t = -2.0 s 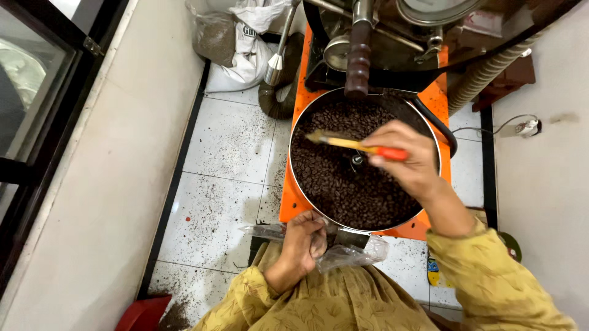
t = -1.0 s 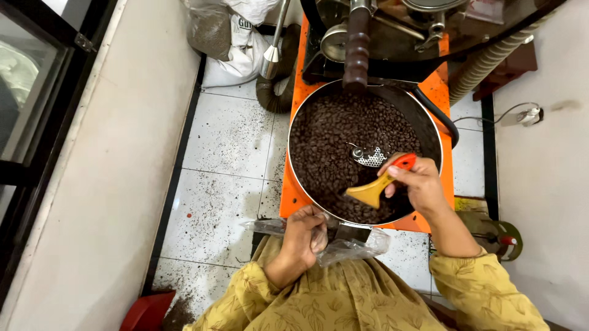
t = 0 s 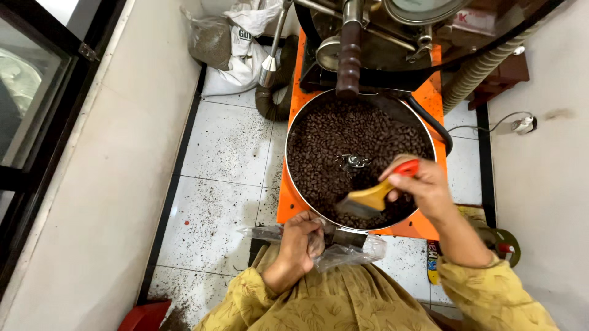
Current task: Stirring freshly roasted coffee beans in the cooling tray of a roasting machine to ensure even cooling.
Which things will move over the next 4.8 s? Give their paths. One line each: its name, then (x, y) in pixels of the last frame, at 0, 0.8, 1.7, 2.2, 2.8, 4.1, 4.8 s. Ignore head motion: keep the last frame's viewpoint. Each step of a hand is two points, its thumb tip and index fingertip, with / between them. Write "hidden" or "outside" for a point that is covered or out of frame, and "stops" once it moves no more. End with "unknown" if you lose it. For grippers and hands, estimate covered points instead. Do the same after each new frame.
yellow brush with red handle tip: (375, 192) (404, 178) (378, 189) (384, 175) (411, 144) (374, 197) (351, 143)
right hand: (389, 178)/(383, 180) (419, 159)/(415, 165) (396, 166)/(389, 168) (411, 163)/(403, 159) (417, 136)/(420, 144) (386, 180)/(381, 186) (354, 153)/(344, 141)

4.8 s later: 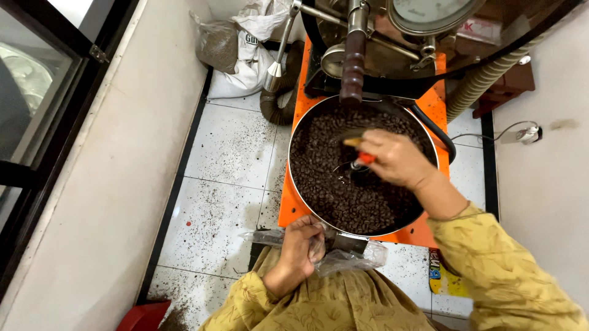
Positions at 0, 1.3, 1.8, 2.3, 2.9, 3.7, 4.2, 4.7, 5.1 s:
yellow brush with red handle tip: (355, 146) (385, 191) (386, 191) (386, 194) (404, 136) (380, 198) stops
right hand: (358, 156)/(348, 144) (406, 176)/(400, 174) (409, 174)/(402, 173) (401, 181)/(395, 180) (406, 138)/(412, 138) (395, 185)/(389, 185) (390, 183)/(385, 183) stops

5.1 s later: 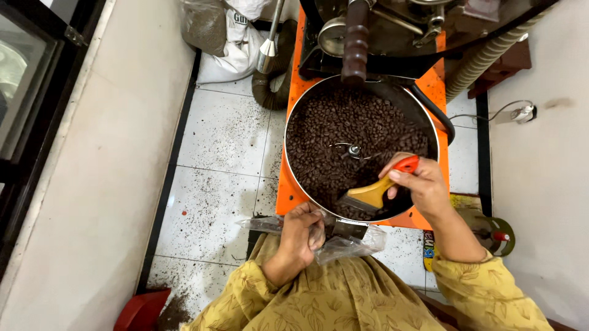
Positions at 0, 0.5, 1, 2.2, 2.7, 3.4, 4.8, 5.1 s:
yellow brush with red handle tip: (376, 188) (374, 188) (382, 129) (389, 180) (383, 136) (392, 177) (331, 133) (369, 125)
right hand: (390, 174)/(383, 175) (387, 175)/(381, 175) (386, 140)/(389, 130) (404, 167)/(397, 166) (399, 146)/(398, 136) (406, 161)/(402, 167) (336, 162)/(332, 151) (364, 153)/(366, 140)

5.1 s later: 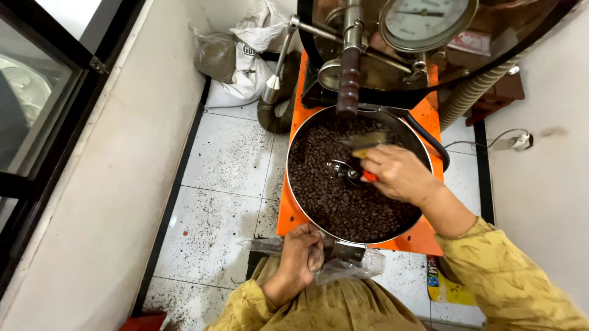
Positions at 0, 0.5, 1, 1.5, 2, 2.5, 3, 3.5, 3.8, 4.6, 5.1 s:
yellow brush with red handle tip: (365, 151) (403, 188) (382, 196) (383, 197) (379, 201) (349, 156) (406, 175) (367, 204) (383, 200) (376, 199) (338, 165)
right hand: (360, 177)/(362, 165) (411, 176)/(408, 180) (402, 182)/(395, 185) (403, 183)/(396, 186) (392, 191)/(387, 191) (360, 159)/(356, 151) (409, 164)/(411, 170) (380, 186)/(375, 188) (396, 182)/(393, 182) (399, 178)/(394, 179) (342, 188)/(339, 175)

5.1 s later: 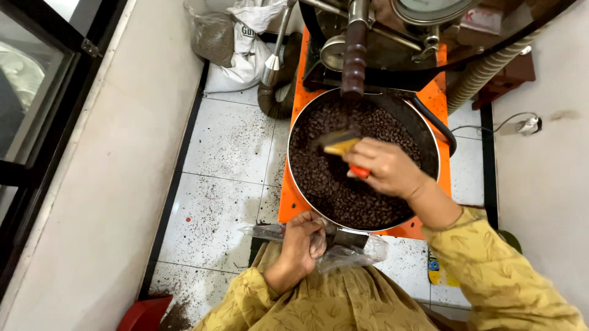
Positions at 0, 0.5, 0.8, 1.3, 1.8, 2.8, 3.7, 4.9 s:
yellow brush with red handle tip: (342, 149) (413, 163) (394, 188) (383, 184) (376, 179) (407, 133) (381, 184) (408, 155)
right hand: (346, 173)/(343, 160) (417, 152)/(420, 160) (407, 171)/(405, 179) (406, 163)/(400, 165) (402, 166)/(390, 162) (415, 144)/(417, 136) (409, 161)/(401, 165) (407, 146)/(413, 152)

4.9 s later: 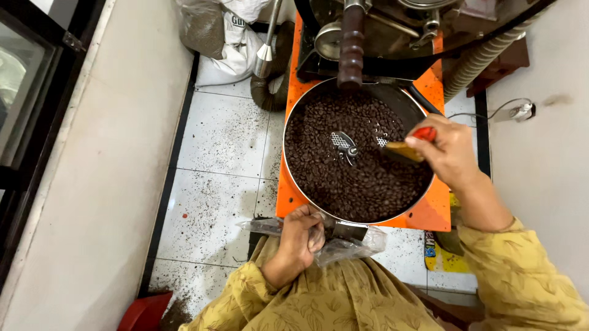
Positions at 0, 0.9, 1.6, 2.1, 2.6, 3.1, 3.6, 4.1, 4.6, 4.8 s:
yellow brush with red handle tip: (407, 148) (388, 172) (373, 188) (368, 184) (333, 133) (409, 166) (378, 187) (381, 187) (371, 189) (345, 146)
right hand: (405, 138)/(412, 145) (410, 158)/(406, 157) (390, 172)/(382, 173) (386, 172)/(377, 169) (334, 154)/(338, 144) (416, 154)/(414, 156) (391, 167)/(386, 172) (400, 166)/(391, 170) (385, 177)/(379, 177) (360, 163)/(351, 147)

